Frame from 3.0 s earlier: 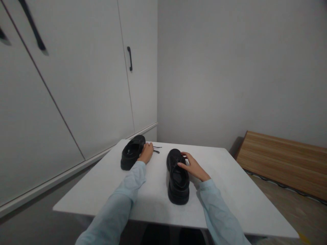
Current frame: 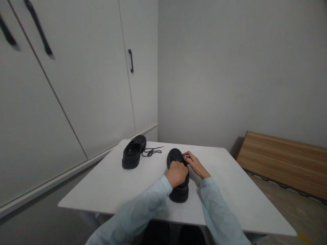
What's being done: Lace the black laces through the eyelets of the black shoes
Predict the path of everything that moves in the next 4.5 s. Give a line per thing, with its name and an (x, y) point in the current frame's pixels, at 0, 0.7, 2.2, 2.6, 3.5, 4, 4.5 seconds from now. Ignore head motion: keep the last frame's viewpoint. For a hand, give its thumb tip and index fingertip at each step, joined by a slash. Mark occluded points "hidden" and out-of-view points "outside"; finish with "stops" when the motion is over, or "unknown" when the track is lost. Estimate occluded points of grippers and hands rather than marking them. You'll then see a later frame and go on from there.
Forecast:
black leather shoe: (178, 176) (179, 177) (179, 176) (179, 176) (177, 165) (178, 176) (178, 176)
gray insole: hidden (178, 171) (177, 179) (178, 181) (177, 198) (175, 178) (176, 166)
left hand: (184, 173)/(184, 173) (182, 168)/(179, 167) (178, 171)/(169, 178) (174, 173)/(171, 181) (169, 183)/(161, 195) (170, 174)/(163, 187) (172, 173)/(169, 174)

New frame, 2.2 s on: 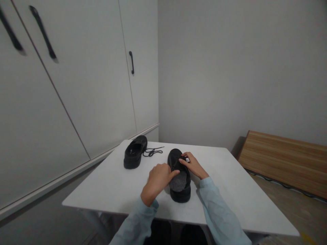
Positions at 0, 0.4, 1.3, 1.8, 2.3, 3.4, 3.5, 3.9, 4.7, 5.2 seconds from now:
black leather shoe: (179, 176) (179, 176) (177, 165) (178, 175) (178, 175) (178, 175) (178, 175) (178, 175) (178, 175) (179, 173)
gray insole: (178, 179) (178, 181) (177, 197) (175, 177) (176, 166) (153, 153) (152, 156) (151, 154) (150, 157) (150, 157)
left hand: (178, 171)/(170, 178) (174, 172)/(171, 181) (170, 182)/(162, 195) (170, 174)/(163, 186) (173, 173)/(170, 174) (151, 159)/(148, 157) (150, 161)/(147, 156) (148, 159)/(148, 160) (192, 197)/(187, 176) (186, 200)/(186, 184)
right hand: (180, 160)/(181, 157) (180, 160)/(181, 157) (181, 158)/(181, 157) (186, 155)/(181, 158) (188, 153)/(184, 152) (181, 160)/(177, 156) (181, 160)/(177, 156) (180, 160)/(177, 156) (181, 160)/(178, 159) (186, 155)/(184, 157)

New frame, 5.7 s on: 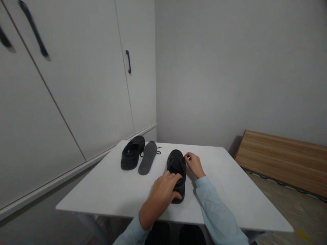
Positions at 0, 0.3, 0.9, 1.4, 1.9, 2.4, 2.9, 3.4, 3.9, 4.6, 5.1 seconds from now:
black leather shoe: (177, 173) (176, 174) (160, 163) (150, 155) (148, 153) (148, 151) (148, 150) (148, 150) (148, 150) (149, 149) (149, 147)
left hand: (179, 196)/(181, 181) (177, 189)/(180, 176) (159, 173)/(163, 163) (151, 164)/(153, 156) (147, 162)/(149, 154) (146, 160)/(147, 153) (154, 158)/(152, 153) (181, 169)/(182, 164) (171, 160)/(173, 157) (151, 156)/(151, 152) (154, 153)/(155, 149)
right hand: (186, 157)/(184, 159) (187, 157)/(185, 159) (187, 157)/(185, 159) (187, 157)/(185, 159) (187, 158)/(185, 160) (187, 158)/(185, 160) (186, 159)/(183, 161) (184, 163)/(181, 164) stops

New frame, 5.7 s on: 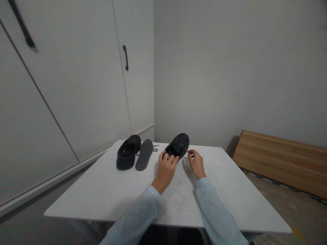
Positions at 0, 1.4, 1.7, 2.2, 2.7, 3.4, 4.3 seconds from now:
black leather shoe: (175, 150) (180, 168) (180, 168) (180, 168) (180, 168) (180, 169) (184, 170)
gray insole: (145, 154) (145, 154) (145, 154) (146, 152) (148, 150) (169, 150) (176, 165)
left hand: (177, 161)/(179, 157) (168, 153)/(168, 149) (153, 153)/(153, 148) unknown
right hand: (189, 154)/(187, 153) (186, 164)/(184, 152) (185, 164)/(184, 152) (185, 159)/(183, 154) (185, 159)/(183, 154) (184, 160)/(183, 148) (186, 152)/(183, 154)

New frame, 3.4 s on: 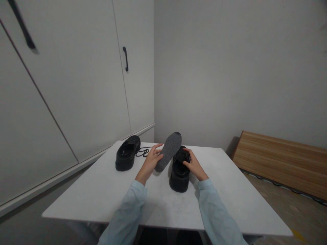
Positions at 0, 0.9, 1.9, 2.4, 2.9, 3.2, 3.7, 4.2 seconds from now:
black leather shoe: (180, 170) (184, 172) (184, 172) (185, 168) (184, 157) (185, 154) (185, 154) (184, 171)
gray insole: (169, 151) (176, 166) (176, 183) (177, 190) (177, 193) (172, 196) (179, 185) (176, 179)
left hand: (164, 154)/(162, 145) (170, 156)/(171, 150) (168, 155)/(167, 149) (170, 157)/(173, 152) (177, 159)/(180, 157) (180, 163)/(185, 161) (179, 162)/(180, 166) (183, 165)/(181, 168)
right hand: (184, 161)/(183, 149) (186, 153)/(183, 154) (182, 156)/(179, 157) (181, 164)/(180, 151) (180, 164)/(179, 153) (183, 160)/(181, 156) (183, 156)/(182, 157) (183, 156)/(181, 156)

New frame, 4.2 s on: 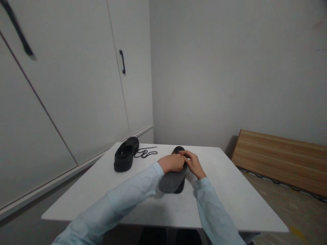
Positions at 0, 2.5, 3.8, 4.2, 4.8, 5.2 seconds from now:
left hand: (181, 165)/(180, 168) (192, 162)/(191, 157) unknown
right hand: (181, 156)/(179, 156) (182, 157)/(179, 156) (184, 168)/(178, 151) (185, 168)/(177, 152) (184, 165)/(176, 153) (183, 164)/(177, 153)

